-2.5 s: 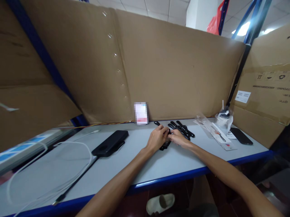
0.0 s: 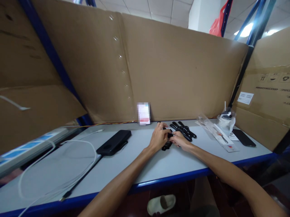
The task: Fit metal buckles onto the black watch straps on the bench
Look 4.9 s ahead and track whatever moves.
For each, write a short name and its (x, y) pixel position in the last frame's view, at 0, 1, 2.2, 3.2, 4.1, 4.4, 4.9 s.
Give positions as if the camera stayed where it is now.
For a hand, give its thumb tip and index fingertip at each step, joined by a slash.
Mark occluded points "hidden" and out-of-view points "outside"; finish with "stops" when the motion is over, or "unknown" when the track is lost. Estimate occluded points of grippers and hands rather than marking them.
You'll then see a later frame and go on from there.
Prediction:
black strap watch: (171, 134) (170, 128) (171, 131) (169, 129) stops
left hand: (165, 131)/(171, 133) (169, 127)/(167, 130) (167, 131)/(170, 130) (160, 125)/(162, 124) (170, 129)/(170, 128) (166, 130)/(172, 130) (170, 129)/(169, 128)
right hand: (168, 140)/(170, 138) (169, 130)/(170, 133) (169, 138)/(169, 136) (168, 130)/(170, 134) stops

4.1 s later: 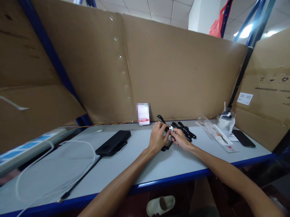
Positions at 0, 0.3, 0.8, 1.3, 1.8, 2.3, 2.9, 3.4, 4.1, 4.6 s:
left hand: (169, 130)/(170, 128) (165, 130)/(171, 131) (169, 130)/(168, 129) (168, 130)/(170, 130) (161, 127)/(164, 121) (164, 127)/(167, 126) (169, 125)/(167, 133) (163, 121)/(166, 132) (170, 126)/(169, 129) (169, 126)/(167, 131)

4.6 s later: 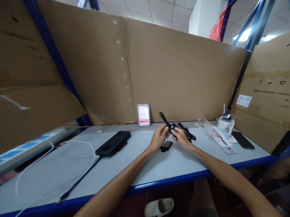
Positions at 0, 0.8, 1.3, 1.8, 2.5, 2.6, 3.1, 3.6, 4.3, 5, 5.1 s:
black strap watch: (171, 128) (158, 131) (167, 129) (191, 125) (181, 129) (181, 130) (186, 131) stops
black strap watch: (187, 131) (187, 131) (187, 131) (187, 131) (187, 131) (187, 131) (187, 131) (183, 120) (163, 127) (168, 125) (168, 124)
left hand: (170, 127)/(167, 132) (170, 127)/(168, 133) (168, 125)/(166, 133) (160, 132)/(159, 131) (153, 136)/(157, 134) (153, 136)/(156, 135) (155, 136)/(158, 136) (154, 136)/(157, 136) (161, 132)/(162, 132) (160, 137)/(158, 133) (161, 137)/(155, 134)
right hand: (170, 130)/(172, 135) (171, 131)/(172, 134) (171, 129)/(173, 133) (188, 130)/(191, 130) (187, 132)/(189, 131) (189, 133)/(190, 132) (190, 134)/(189, 133) (187, 124)/(186, 127) (177, 122)/(180, 130) stops

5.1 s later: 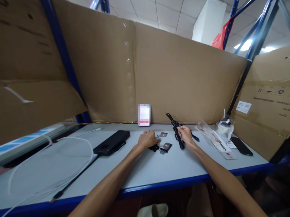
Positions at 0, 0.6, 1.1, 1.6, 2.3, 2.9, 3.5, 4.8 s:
black strap watch: (176, 125) (178, 121) (172, 127) (171, 127) (171, 128) (171, 127) (170, 129) (172, 126)
small square silver metal plate: (159, 138) (160, 132) (164, 132) (160, 130) (162, 130) (163, 129) (167, 130) (165, 128)
left hand: (160, 139)/(155, 136) (162, 134)/(159, 132) (166, 128)/(165, 131) (162, 127)/(164, 130) (166, 129)/(162, 130) (169, 129)/(165, 130) (170, 130)/(168, 132) (168, 130)/(163, 133)
right hand: (177, 127)/(179, 131) (178, 125)/(180, 129) (173, 128)/(176, 135) (173, 127)/(176, 135) (173, 128)/(176, 135) (172, 127)/(174, 135) (171, 129)/(173, 136) (175, 126)/(176, 134)

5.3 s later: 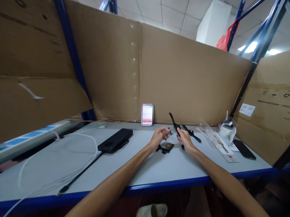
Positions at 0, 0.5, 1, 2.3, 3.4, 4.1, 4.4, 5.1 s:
black strap watch: (176, 127) (172, 130) (169, 133) (184, 124) (177, 129) stops
small square silver metal plate: (172, 130) (172, 130) (169, 133) (184, 124) (177, 129) stops
left hand: (172, 130)/(167, 134) (172, 131)/(168, 134) (173, 130)/(168, 135) (159, 133)/(162, 129) (167, 131)/(164, 133) (166, 130)/(162, 127) (166, 132)/(164, 130) (164, 137)/(165, 137)
right hand: (176, 126)/(177, 135) (172, 130)/(174, 137) (170, 132)/(173, 140) (184, 122)/(185, 129) (177, 128)/(178, 135) stops

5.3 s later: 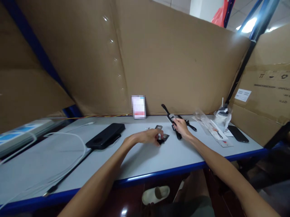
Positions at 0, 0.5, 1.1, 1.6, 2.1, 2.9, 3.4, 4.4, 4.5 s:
black strap watch: (172, 118) (171, 118) (171, 118) (169, 120) (165, 123) (163, 124) (163, 124) (178, 113) (180, 112)
small black watch part: (160, 140) (159, 139) (160, 118) (160, 120) (163, 122) (163, 123) (163, 123) (178, 112) (180, 112)
left hand: (159, 144)/(162, 139) (157, 144)/(158, 140) (161, 117)/(161, 120) (161, 119)/(158, 122) (165, 121)/(159, 123) (165, 119)/(162, 126) (165, 119)/(161, 127) (154, 117)/(154, 120) (154, 121)/(154, 123)
right hand: (172, 117)/(174, 124) (173, 118)/(173, 125) (172, 118)/(173, 125) (170, 120)/(172, 128) (166, 123)/(168, 130) (164, 123)/(167, 130) (164, 123)/(167, 131) (178, 112)/(179, 119) (180, 111)/(181, 118)

